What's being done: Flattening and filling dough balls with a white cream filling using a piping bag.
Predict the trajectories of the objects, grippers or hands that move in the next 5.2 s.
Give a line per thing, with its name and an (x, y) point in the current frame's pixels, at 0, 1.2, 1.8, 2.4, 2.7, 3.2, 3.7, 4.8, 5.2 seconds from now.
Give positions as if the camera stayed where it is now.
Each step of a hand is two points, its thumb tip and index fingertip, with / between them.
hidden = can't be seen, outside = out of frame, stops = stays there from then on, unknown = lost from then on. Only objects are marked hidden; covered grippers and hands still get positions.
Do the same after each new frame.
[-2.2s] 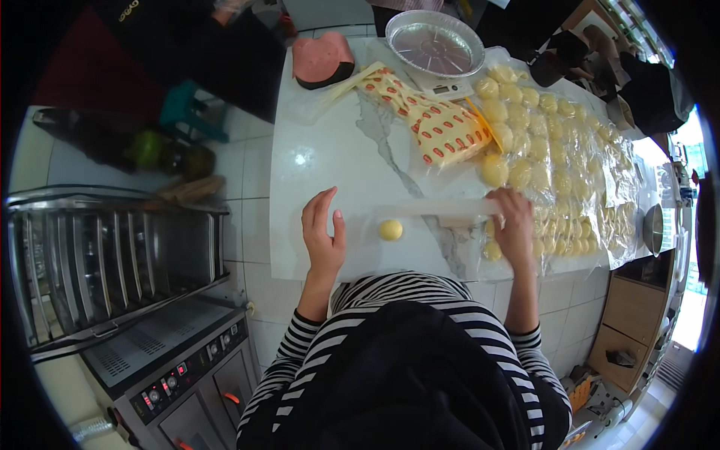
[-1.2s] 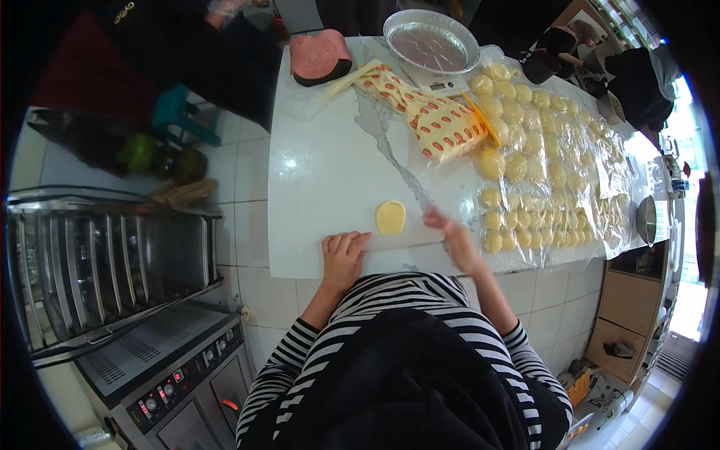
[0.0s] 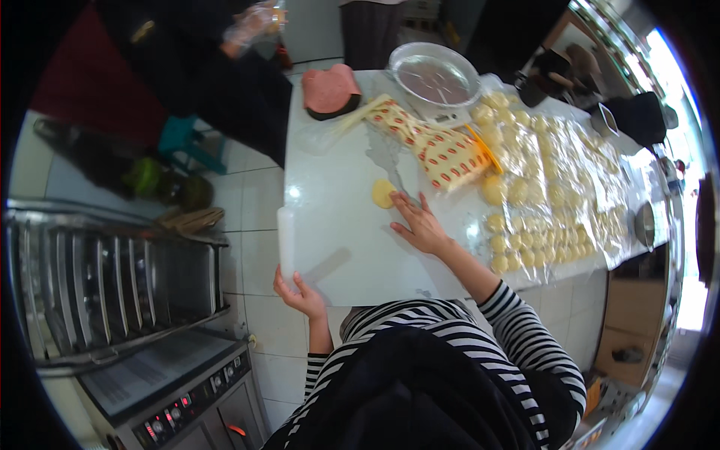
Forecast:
white rolling pin: (287, 247) (297, 256) (264, 240) (395, 219) (408, 216) (350, 247) (292, 227) (383, 280) (308, 295)
yellow dough piece: hidden hidden hidden hidden hidden (621, 282) (386, 269) (380, 257) (382, 267)
clear plastic sheet: (551, 186) (551, 186) (551, 186) (567, 196) (592, 195) (553, 184) stops
left hand: (294, 270)/(279, 264) (297, 276)/(284, 267) (293, 260)/(276, 254) (418, 238)/(401, 232) (432, 234)/(408, 228) (380, 262)/(366, 254) (301, 260)/(292, 251) (367, 290)/(363, 272) (295, 321)/(285, 312)
right hand: (396, 218)/(397, 187) (514, 213)/(512, 210) (527, 327)/(535, 319) (614, 243)/(611, 250) (629, 247)/(627, 242) (624, 285)/(625, 278) (393, 282)/(389, 252) (405, 277)/(406, 245) (383, 256)/(374, 246)

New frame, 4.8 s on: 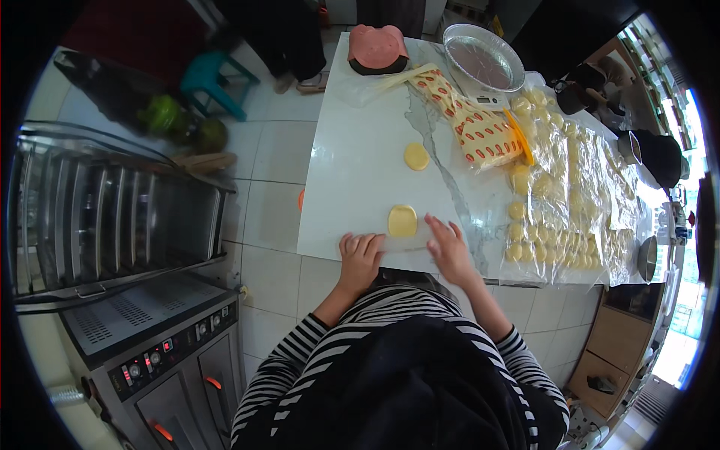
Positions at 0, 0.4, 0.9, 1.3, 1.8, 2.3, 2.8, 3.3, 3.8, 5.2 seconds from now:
white rolling pin: (399, 244) (320, 247) (260, 238) (261, 219) (294, 172) (438, 142) (413, 150) (316, 154) (374, 216) (323, 244)
yellow dough piece: (402, 220) (401, 231) (410, 144) (419, 121) stops
yellow dough piece: hidden hidden hidden hidden hidden hidden hidden (596, 264) (390, 238) (387, 247)
clear plastic sheet: (571, 191) (571, 191) (571, 191) (571, 191) (571, 191) (540, 198) (540, 194) (574, 194) stops
left hand: (381, 253)/(381, 233) (301, 272)/(292, 261) (257, 265)/(242, 260) (255, 244)/(242, 238) (307, 202)/(288, 192) (451, 188)/(430, 172) (431, 185)/(415, 173) (344, 191)/(335, 183) (360, 226)/(353, 205) (289, 265)/(289, 252)
right hand: (423, 246)/(429, 214) (404, 221)/(396, 209) (422, 139)/(414, 123) (413, 140)/(430, 109) (589, 219)/(605, 213) (607, 274)/(614, 272) (611, 267)/(622, 270) (588, 273)/(596, 260) (404, 246)/(416, 210) (396, 243)/(385, 237)

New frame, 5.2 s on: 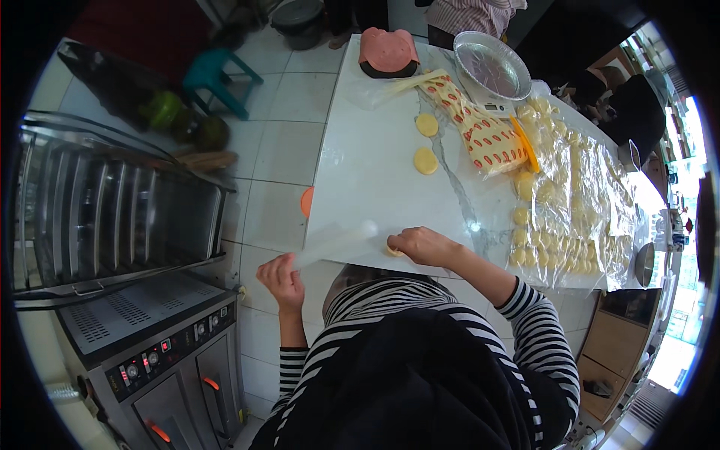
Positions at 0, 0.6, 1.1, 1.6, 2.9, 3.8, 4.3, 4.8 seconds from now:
white rolling pin: (330, 245) (267, 217) (283, 165) (340, 147) (326, 167) (398, 210) (393, 234) (389, 257)
yellow dough piece: (394, 249) (400, 118) stops
yellow dough piece: hidden hidden hidden hidden (541, 226) (397, 212) (397, 212) (415, 163)
left hand: (295, 266)/(295, 253) (253, 243)/(240, 233) (269, 191)/(257, 179) (373, 172)/(366, 173) (344, 187)/(345, 176) (381, 190)/(375, 158) (379, 242)/(372, 213) (363, 254)/(365, 244)
right hand: (402, 244)/(391, 238) (396, 135)/(401, 105) (389, 131)/(402, 101) (610, 284)/(612, 280) (503, 245)/(509, 221) (418, 195)/(441, 163) (402, 242)/(411, 208) (416, 159)/(412, 159)

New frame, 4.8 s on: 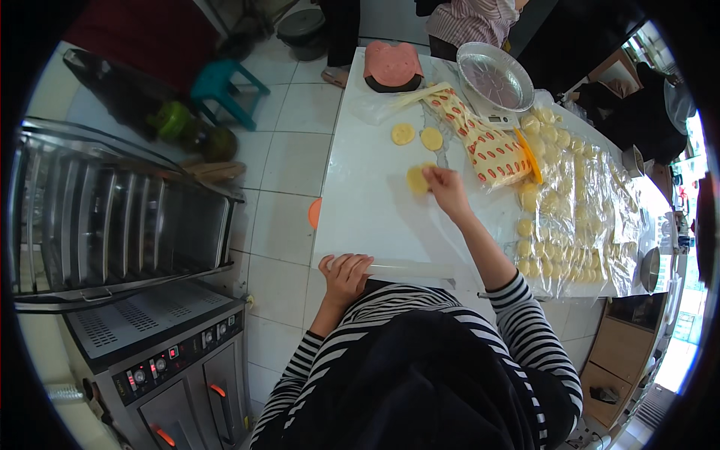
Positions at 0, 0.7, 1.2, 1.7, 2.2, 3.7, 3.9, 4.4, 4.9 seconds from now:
white rolling pin: (394, 270) (332, 196) (495, 317) (535, 330) (584, 313) (332, 438) (301, 431) (225, 369) (186, 271)
yellow dough piece: (419, 179) (399, 172) stops
spoon with butter: hidden hidden hidden (640, 207) (640, 207) (432, 109) (395, 102) (393, 106) (398, 110)
left hand: (369, 267)/(370, 257) (337, 208)/(330, 190) (494, 307)/(497, 301) (531, 326)/(533, 320) (586, 308)/(585, 304) (345, 421)/(351, 418) (309, 414)/(315, 412) (239, 354)/(246, 356) (205, 262)/(211, 268)
right hand: (420, 174)/(417, 173) (415, 220)/(443, 188) (542, 325)/(550, 321) (581, 335)/(582, 333) (647, 243)/(652, 237) (450, 120)/(440, 108) (411, 105)/(400, 96) (384, 113)/(382, 104) (419, 132)/(418, 127)

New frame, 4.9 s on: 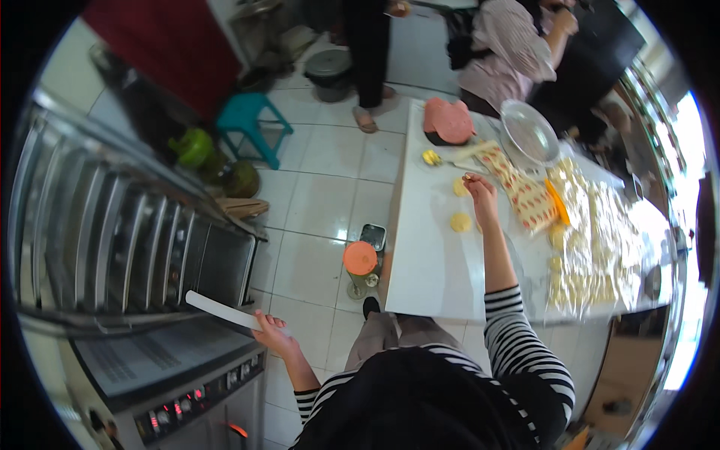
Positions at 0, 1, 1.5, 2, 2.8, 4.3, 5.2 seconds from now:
white rolling pin: (234, 315) (474, 287) (529, 283) (527, 236) (440, 262) (389, 297) (316, 300)
yellow dough piece: hidden hidden hidden hidden (474, 301) (464, 297) (430, 181)
clear plastic sheet: (591, 236) (591, 236) (591, 236) (570, 244) (590, 234) stops
left hand: (257, 306)/(262, 312) (461, 302)/(452, 297) (524, 303)/(515, 299) (527, 265)/(520, 269) (431, 286)/(422, 272) (375, 318)/(371, 307) (321, 317)/(305, 311)
right hand: (467, 182)/(465, 177) (481, 277)/(472, 275) (620, 317)/(618, 313) (621, 310)/(619, 307) (469, 307)/(478, 282) (470, 296)/(465, 284) (425, 197)/(437, 169)

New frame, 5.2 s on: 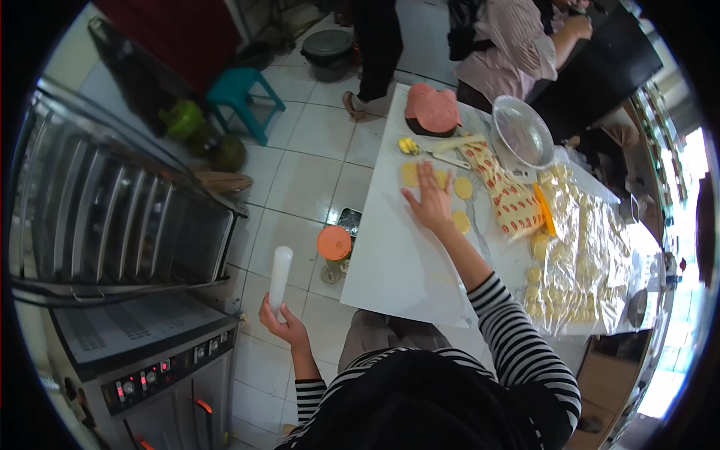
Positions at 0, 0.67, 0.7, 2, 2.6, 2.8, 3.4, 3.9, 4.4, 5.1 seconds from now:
white rolling pin: (279, 283) (390, 206) (405, 204) (408, 275) (437, 260) (433, 283) (365, 298) (310, 286) (346, 241) (489, 255)
yellow dough piece: hidden hidden hidden (441, 283) (441, 283) (441, 283) (434, 286) (404, 205) stops
clear plastic sheet: (579, 253) (579, 253) (579, 253) (579, 253) (579, 253) (579, 253) (579, 253) (579, 253) (579, 253) (536, 253)
left hand: (281, 301)/(267, 293) (406, 242)/(389, 225) (418, 242)/(400, 225) (397, 284)/(391, 268) (426, 237)/(422, 208) (418, 273)/(416, 245) (337, 311)/(334, 301) (297, 306)/(284, 299) (349, 259)/(336, 246) (487, 268)/(479, 253)
right hand: (403, 190)/(420, 162) (600, 338)/(601, 342) (597, 334)/(598, 337) (451, 289)/(467, 262) (457, 243)/(479, 218) (449, 279)/(466, 251) (435, 277)/(432, 267) (400, 232)/(405, 197) (498, 254)/(516, 230) (589, 320)/(589, 318)

